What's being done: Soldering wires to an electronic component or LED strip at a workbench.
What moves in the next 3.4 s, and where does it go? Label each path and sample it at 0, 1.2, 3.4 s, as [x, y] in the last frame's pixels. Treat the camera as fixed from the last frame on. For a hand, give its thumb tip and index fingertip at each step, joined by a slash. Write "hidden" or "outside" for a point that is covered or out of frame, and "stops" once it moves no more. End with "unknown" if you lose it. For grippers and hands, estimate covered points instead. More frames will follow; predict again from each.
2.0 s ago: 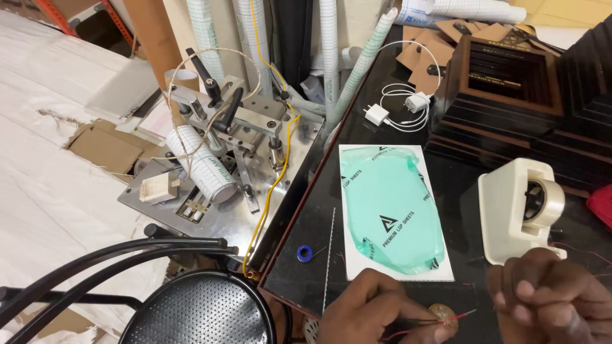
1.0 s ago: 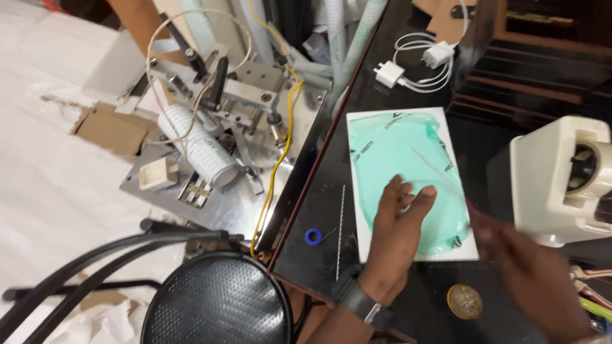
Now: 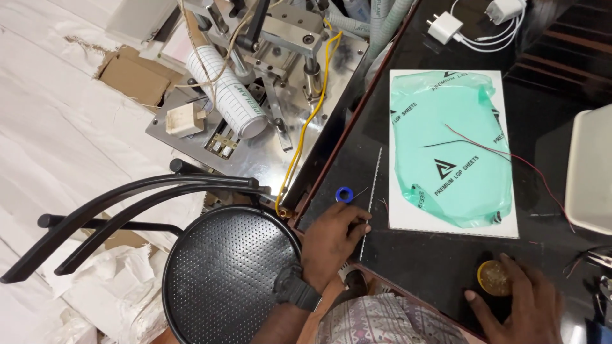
round tin of soldering flux: [494, 277] [372, 244] [366, 239]
left hand: [369, 228]/[366, 216] [354, 228]/[364, 216] [370, 289]/[363, 264]
right hand: [472, 296]/[507, 256] [370, 267]/[373, 220] [458, 234]/[457, 220]

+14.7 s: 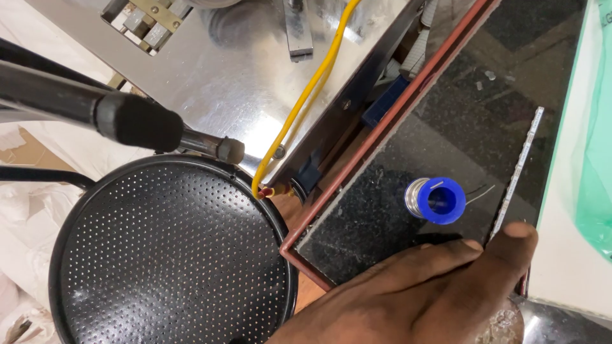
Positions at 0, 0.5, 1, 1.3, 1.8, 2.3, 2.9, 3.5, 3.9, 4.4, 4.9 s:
round tin of soldering flux: [502, 325] [502, 325] [502, 325] [519, 321] outside outside outside stops
blue spool of solder wire: [437, 201] [437, 201] [437, 201] [437, 201] [437, 201] [437, 201] [423, 202] hidden hidden hidden hidden
yellow and red soldering iron: [273, 192] [273, 192] [273, 192] [273, 192] [273, 192] [273, 192] [273, 192] [273, 192] [275, 202] outside hidden
right hand: [446, 245]/[496, 246] [440, 253]/[506, 257] unknown

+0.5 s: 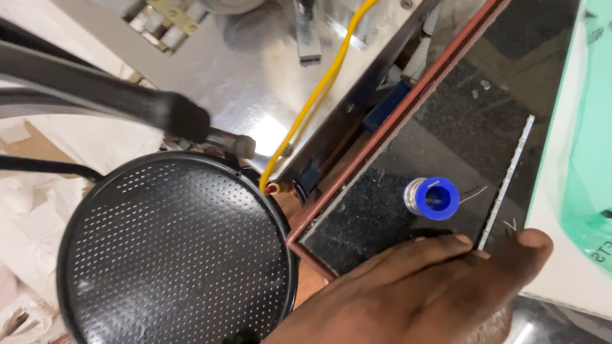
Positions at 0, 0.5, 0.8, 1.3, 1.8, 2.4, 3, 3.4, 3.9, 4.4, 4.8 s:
round tin of soldering flux: [492, 328] [492, 328] [518, 316] outside outside outside stops
blue spool of solder wire: [433, 198] [433, 198] [433, 198] [433, 198] [433, 198] [430, 200] hidden hidden hidden hidden outside
yellow and red soldering iron: [279, 188] [279, 188] [279, 188] [279, 188] [279, 188] [279, 188] [279, 188] [289, 199] outside hidden hidden

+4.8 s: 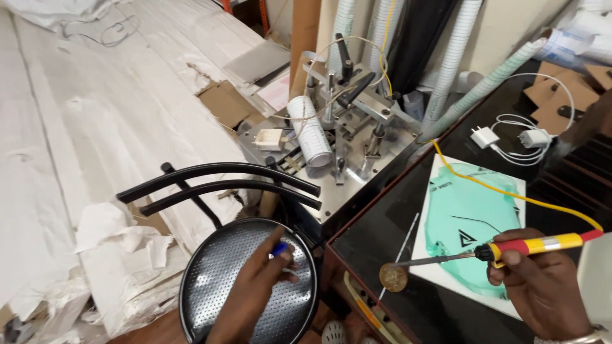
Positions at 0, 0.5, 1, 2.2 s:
blue spool of solder wire: [279, 249] [312, 287] [316, 297] [322, 297]
yellow and red soldering iron: [521, 247] [531, 289] [492, 311] [483, 307]
left hand: [286, 247]/[282, 229] [312, 275]/[317, 274] [315, 280]/[322, 283] [320, 280]/[326, 284]
right hand: [513, 251]/[500, 242] [517, 284]/[512, 278] [462, 312]/[461, 293] [459, 305]/[456, 293]

